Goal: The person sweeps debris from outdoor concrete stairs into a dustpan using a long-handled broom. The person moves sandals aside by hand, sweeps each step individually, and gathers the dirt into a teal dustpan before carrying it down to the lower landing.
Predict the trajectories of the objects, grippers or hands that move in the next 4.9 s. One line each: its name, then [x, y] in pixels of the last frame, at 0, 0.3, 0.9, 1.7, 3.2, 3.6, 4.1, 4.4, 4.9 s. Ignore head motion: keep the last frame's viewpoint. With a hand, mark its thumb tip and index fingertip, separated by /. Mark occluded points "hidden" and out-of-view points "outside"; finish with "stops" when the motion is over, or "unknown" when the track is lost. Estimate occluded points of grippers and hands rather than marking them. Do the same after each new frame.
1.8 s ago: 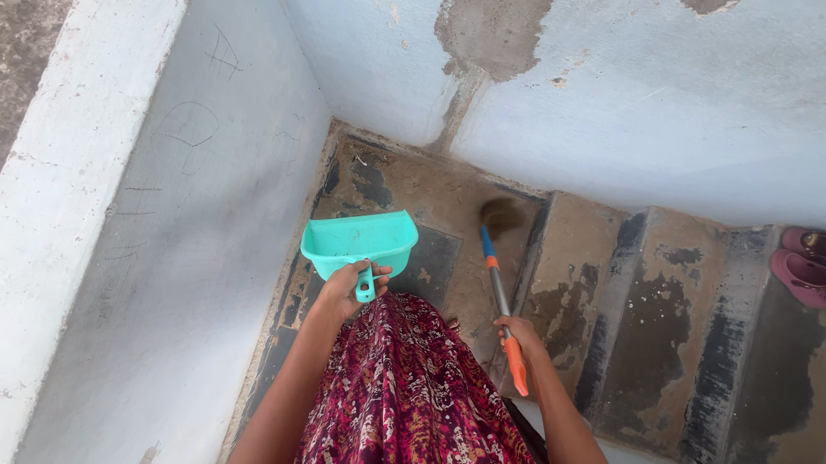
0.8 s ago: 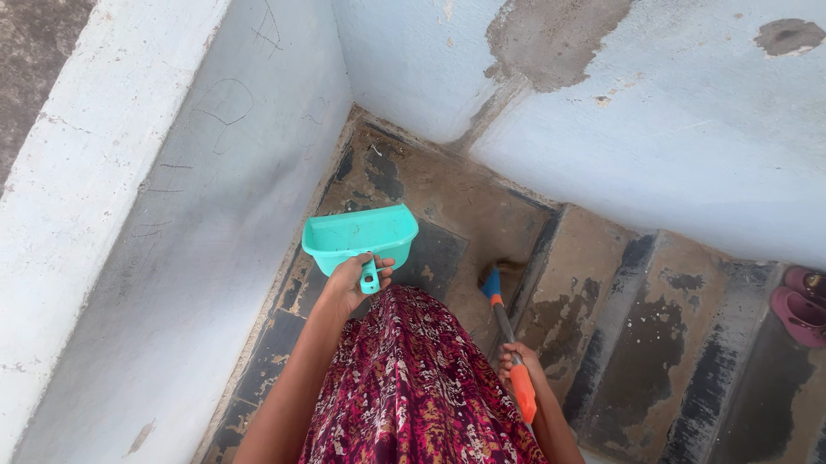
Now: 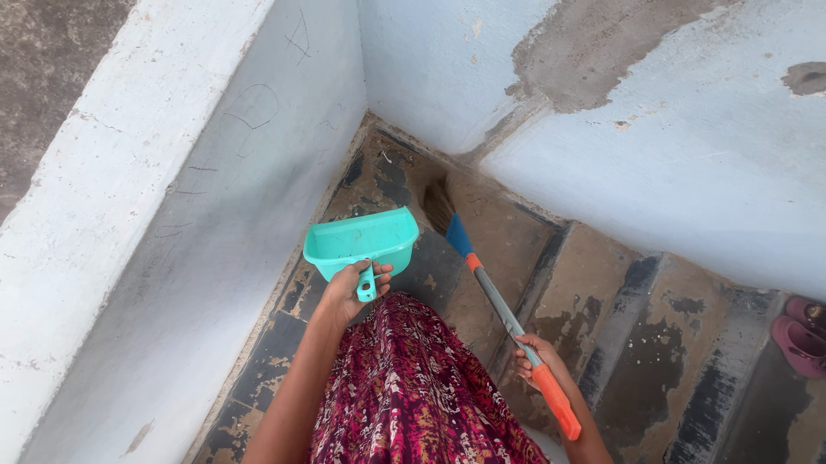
teal plastic dustpan: [361, 244] [338, 254] [383, 301] [392, 441] outside outside outside outside outside
long grass broom with blue and orange handle: [479, 271] [463, 291] [534, 292] [519, 338] outside outside outside outside outside
left hand: [363, 263]/[380, 267] [346, 271]/[358, 271] [392, 314]/[403, 307] [404, 446]/[411, 433] outside outside outside outside outside
right hand: [517, 336]/[513, 339] [496, 322]/[494, 328] [596, 333]/[603, 338] [581, 294]/[579, 275] [420, 442]/[405, 418] outside outside outside outside

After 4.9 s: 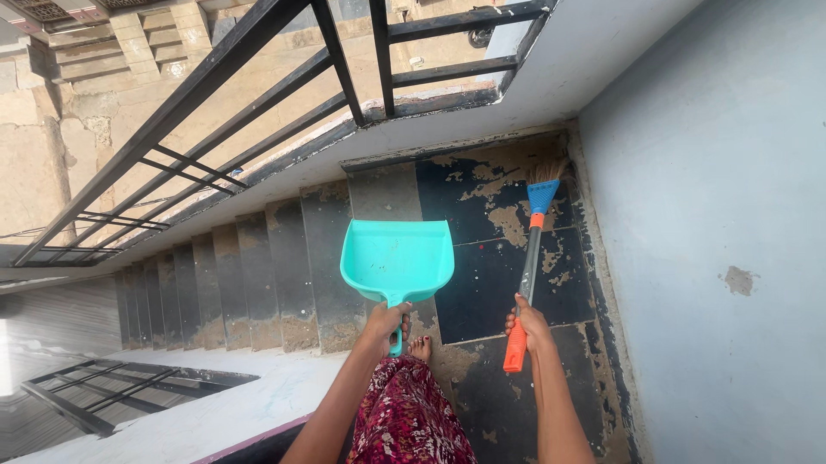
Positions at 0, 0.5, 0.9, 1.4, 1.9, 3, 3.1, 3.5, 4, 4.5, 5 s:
teal plastic dustpan: [398, 264] [409, 270] [426, 270] [459, 307] [497, 349] [549, 437] [548, 432] [545, 445] [557, 450] outside [643, 452]
long grass broom with blue and orange handle: [536, 229] [529, 248] [528, 263] [540, 346] outside outside outside outside outside outside outside
left hand: [410, 304]/[407, 307] [419, 307]/[415, 312] [434, 313]/[429, 315] [461, 346]/[457, 347] [495, 390]/[490, 391] outside outside outside outside outside [612, 454]/[601, 452]
right hand: [518, 291]/[516, 307] [518, 306]/[512, 314] [503, 349]/[505, 345] [517, 434]/[520, 434] outside outside outside outside outside outside outside

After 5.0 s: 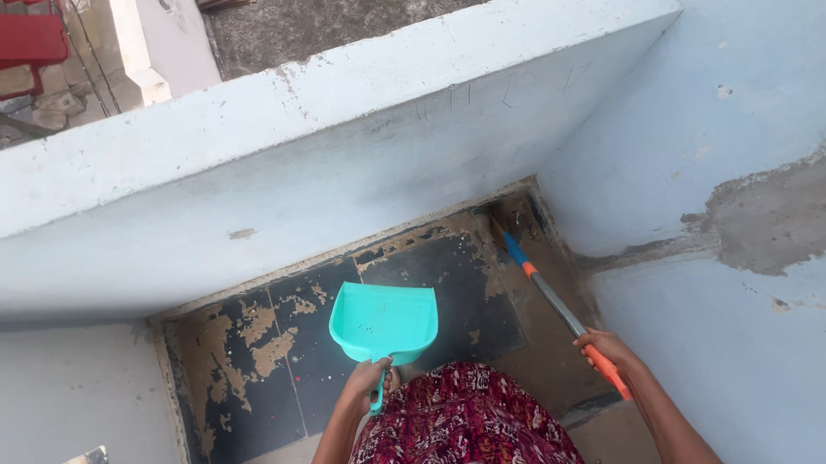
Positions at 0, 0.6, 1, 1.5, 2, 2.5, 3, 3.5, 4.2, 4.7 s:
teal plastic dustpan: [383, 327] [422, 251] [444, 243] [459, 241] [459, 243] [454, 247] stops
long grass broom with blue and orange handle: [534, 276] [507, 297] [534, 287] [545, 280] [544, 270] [536, 279] [538, 283] [526, 286] [523, 305] [522, 318]
left hand: [388, 358]/[388, 368] [409, 271]/[404, 283] [428, 249]/[423, 262] [444, 246]/[439, 257] [442, 250]/[439, 262] [439, 257]/[435, 265] [436, 262]/[433, 267] [435, 261]/[433, 267] [433, 260]/[432, 266] [428, 264]/[426, 268]
right hand: [572, 340]/[572, 333] [518, 332]/[526, 322] [531, 312]/[544, 302] [536, 302]/[551, 296] [540, 291]/[550, 281] [536, 303]/[545, 289] [529, 307]/[542, 295] [524, 310]/[532, 297] [518, 327]/[529, 317] [518, 343]/[530, 334]

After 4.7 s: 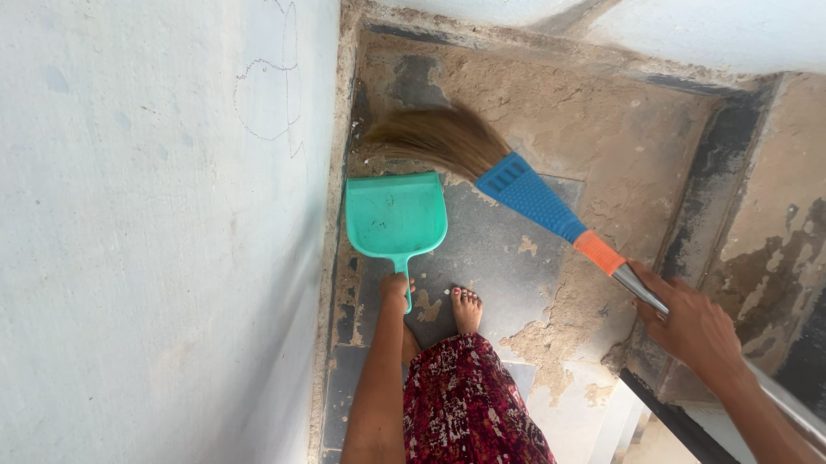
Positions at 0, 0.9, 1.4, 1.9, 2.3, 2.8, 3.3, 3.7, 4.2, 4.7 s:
teal plastic dustpan: [396, 218] [398, 227] [401, 232] [399, 231] [399, 230] [397, 241] [396, 262] stops
long grass broom with blue and orange handle: [599, 253] [570, 234] [564, 208] [558, 237] [554, 221] [570, 260] [556, 229] [591, 249] [581, 244] [561, 309]
left hand: [403, 275]/[407, 276] [411, 284]/[408, 281] [409, 286]/[409, 283] [407, 286]/[409, 284] [407, 288]/[409, 285] [403, 300]/[406, 296] [402, 321]/[401, 315] [398, 325]/[397, 318] stops
right hand: [642, 308]/[636, 267] [601, 293]/[600, 251] [620, 268]/[600, 228] [625, 286]/[589, 248] [619, 268]/[587, 236] [630, 297]/[597, 268] [614, 276]/[596, 243] [643, 304]/[620, 265] [647, 289]/[612, 258] [611, 359]/[588, 322]

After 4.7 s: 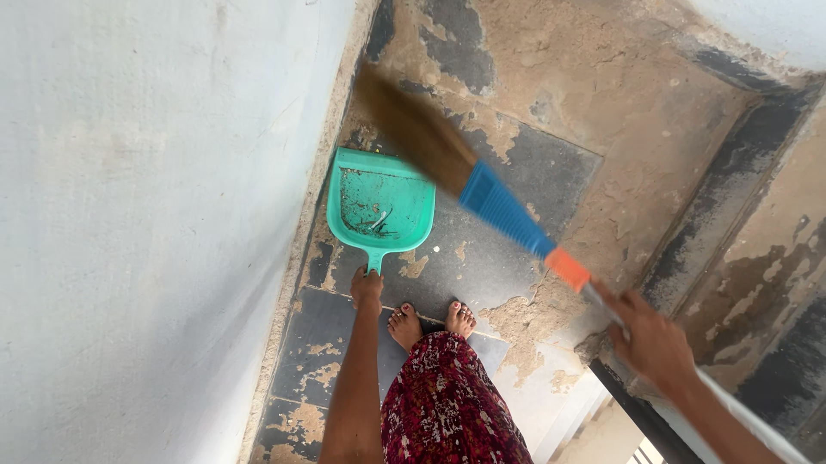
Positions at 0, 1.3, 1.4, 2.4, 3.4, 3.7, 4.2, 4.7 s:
teal plastic dustpan: [381, 205] [359, 263] [366, 262] [354, 300] [340, 352] [342, 366] [341, 381] [338, 395]
long grass broom with blue and orange handle: [568, 268] [559, 391] [579, 339] [514, 387] outside [544, 387] [524, 377] outside
left hand: [373, 274]/[373, 267] [356, 319]/[355, 310] [359, 330]/[358, 321] [354, 364]/[353, 355] [344, 414]/[344, 404] [341, 428]/[342, 418] [343, 444]/[341, 434] [345, 458]/[345, 448]
right hand: [614, 326]/[596, 285] [596, 451]/[594, 403] [597, 401]/[605, 357] [561, 435]/[537, 398] outside [553, 440]/[566, 408] [538, 434]/[547, 398] outside

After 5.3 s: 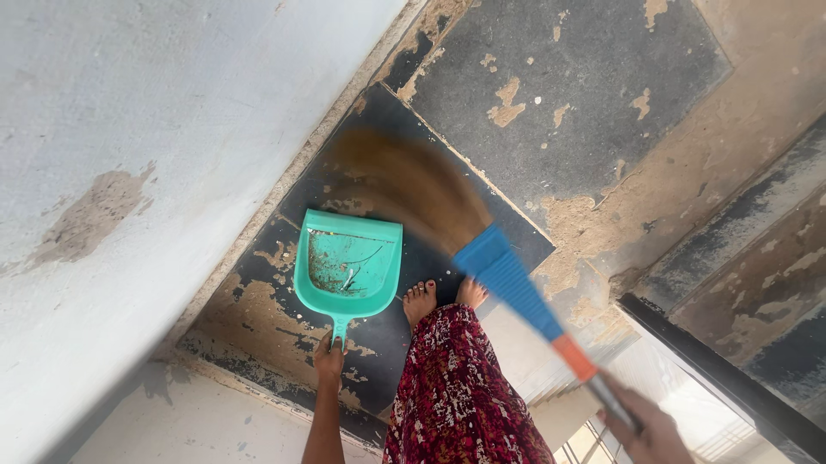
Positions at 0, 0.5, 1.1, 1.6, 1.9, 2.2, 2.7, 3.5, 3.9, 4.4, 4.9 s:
teal plastic dustpan: [347, 268] [344, 281] [364, 325] outside outside outside outside outside outside outside outside
long grass broom with blue and orange handle: [573, 357] [566, 390] [572, 217] [522, 379] [434, 434] [418, 394] outside outside outside outside outside
left hand: [338, 336]/[338, 327] [339, 350]/[340, 343] [343, 422]/[344, 409] outside outside outside outside outside outside outside outside
right hand: [601, 415]/[604, 373] [601, 444]/[602, 404] [643, 397]/[659, 346] outside/[615, 407] outside/[579, 416] [575, 378]/[547, 338] outside outside outside outside outside

